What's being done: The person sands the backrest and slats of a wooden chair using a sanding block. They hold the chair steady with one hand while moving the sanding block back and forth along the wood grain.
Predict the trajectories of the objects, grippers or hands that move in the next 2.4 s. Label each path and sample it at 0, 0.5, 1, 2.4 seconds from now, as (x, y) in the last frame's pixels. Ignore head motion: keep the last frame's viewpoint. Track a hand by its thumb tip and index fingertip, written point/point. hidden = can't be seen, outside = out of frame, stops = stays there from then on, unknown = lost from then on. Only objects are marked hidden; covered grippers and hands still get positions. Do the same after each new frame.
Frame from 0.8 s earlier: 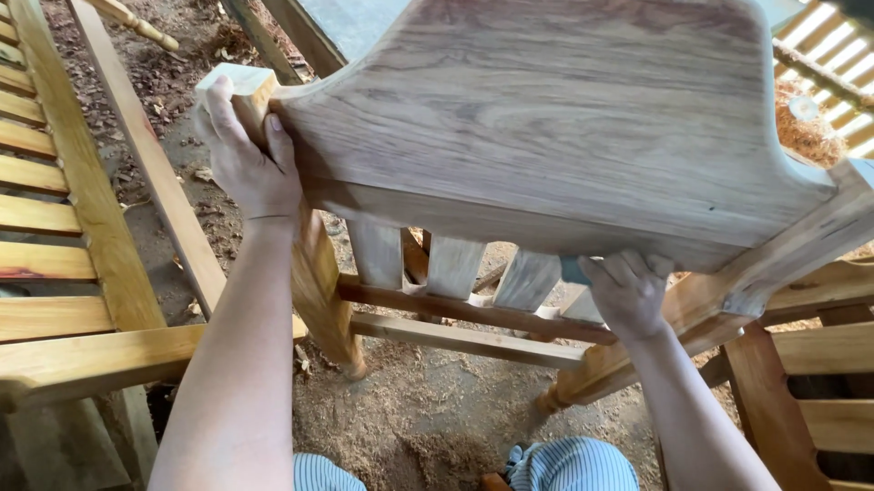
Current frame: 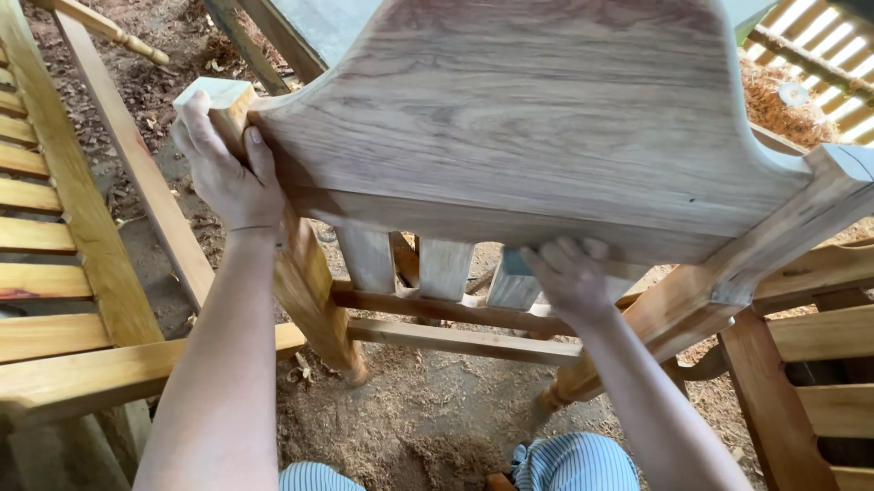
blue-green sanding block: (518, 261) (630, 279) (633, 280) (629, 271)
left hand: (247, 126)/(193, 102) (238, 129)/(188, 99) (239, 130)/(184, 105) (225, 139)/(172, 102)
right hand: (537, 253)/(532, 257) (648, 272)/(641, 277) (645, 271)/(641, 278) (641, 269)/(631, 271)

